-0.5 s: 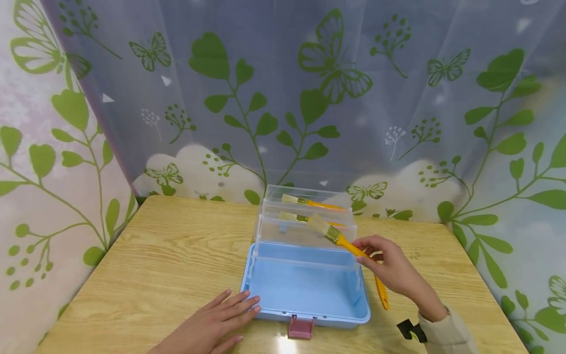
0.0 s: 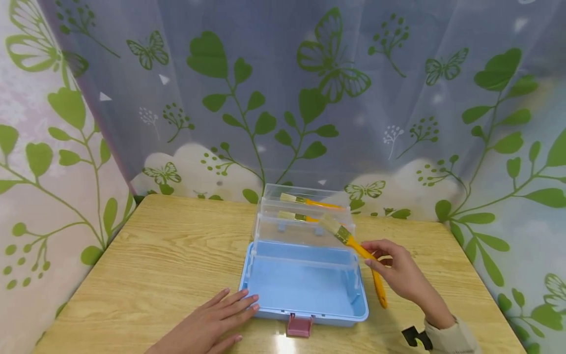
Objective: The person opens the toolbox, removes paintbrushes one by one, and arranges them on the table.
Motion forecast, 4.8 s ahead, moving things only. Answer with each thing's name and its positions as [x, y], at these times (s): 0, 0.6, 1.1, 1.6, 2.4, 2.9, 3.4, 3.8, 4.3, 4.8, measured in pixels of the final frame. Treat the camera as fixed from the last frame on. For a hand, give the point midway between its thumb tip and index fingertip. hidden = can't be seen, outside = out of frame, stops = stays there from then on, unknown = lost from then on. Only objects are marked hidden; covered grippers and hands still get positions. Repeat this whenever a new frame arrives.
wide paintbrush with orange handle: [354, 245] [380, 243] [396, 246] [398, 247] [399, 252] [397, 262] [398, 266] stops
right hand: [359, 249] [382, 247] [395, 250] [398, 253] [399, 259] [398, 267] [400, 271] [395, 270] [393, 273] [392, 274]

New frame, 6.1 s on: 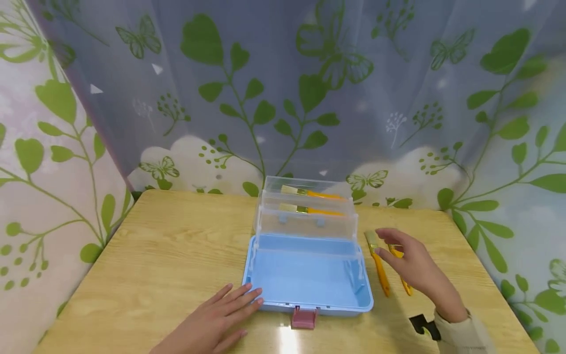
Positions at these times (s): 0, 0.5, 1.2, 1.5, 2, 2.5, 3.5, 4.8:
narrow paintbrush with orange handle: [311, 211] [311, 211] [311, 211] [311, 210] [311, 205] [312, 207] [313, 204] [317, 197]
right hand: [369, 235] [344, 189] [320, 205] [321, 208] [320, 208] [320, 208] [320, 206] [321, 201]

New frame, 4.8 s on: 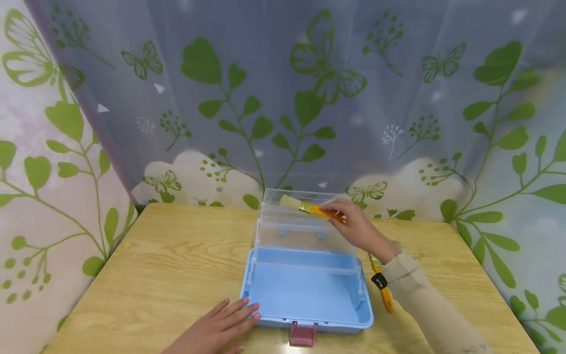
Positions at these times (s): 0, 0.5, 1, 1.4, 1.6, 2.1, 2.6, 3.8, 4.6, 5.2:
narrow paintbrush with orange handle: [315, 209] [323, 210] [337, 223] [351, 233] [359, 237] [377, 246] [392, 254] [429, 270] [430, 281] [428, 282]
right hand: [320, 213] [328, 215] [341, 227] [355, 236] [361, 239] [376, 249] [391, 256] [425, 274] [426, 281] [423, 285]

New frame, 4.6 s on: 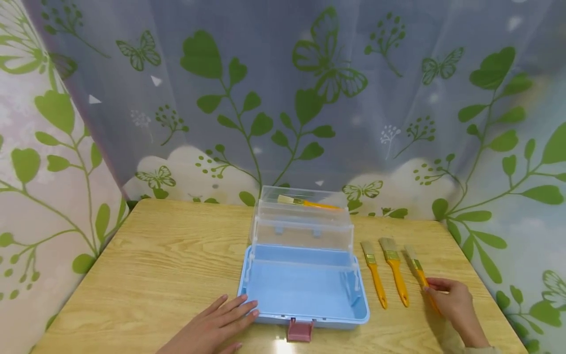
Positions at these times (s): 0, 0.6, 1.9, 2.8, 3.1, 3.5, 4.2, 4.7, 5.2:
right hand: [418, 277] [415, 281] [415, 282] [417, 275] [407, 266] [377, 255] [350, 212] [330, 199] [323, 199]

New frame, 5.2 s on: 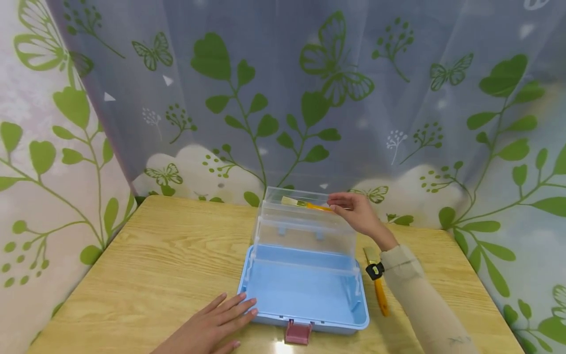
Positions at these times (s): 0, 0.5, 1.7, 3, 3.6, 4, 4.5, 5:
narrow paintbrush with orange handle: [311, 206] [311, 206] [312, 203] [313, 202] [319, 201] [326, 205] [337, 217] [346, 220]
right hand: [327, 202] [325, 199] [320, 206] [319, 203] [325, 204] [331, 208] [342, 220] [350, 223]

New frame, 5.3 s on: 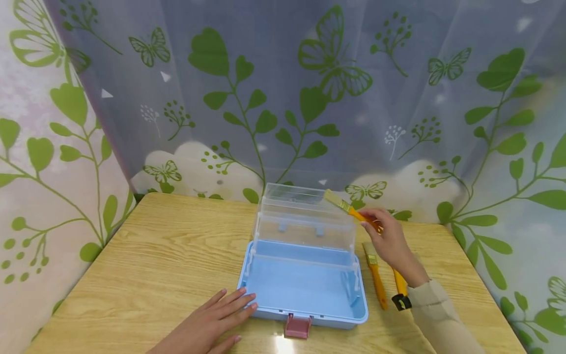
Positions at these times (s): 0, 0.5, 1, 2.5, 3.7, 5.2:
narrow paintbrush with orange handle: [354, 212] [371, 218] [390, 228] [424, 254] [438, 268] [446, 287]
right hand: [356, 216] [373, 223] [389, 232] [419, 258] [434, 274] [444, 293]

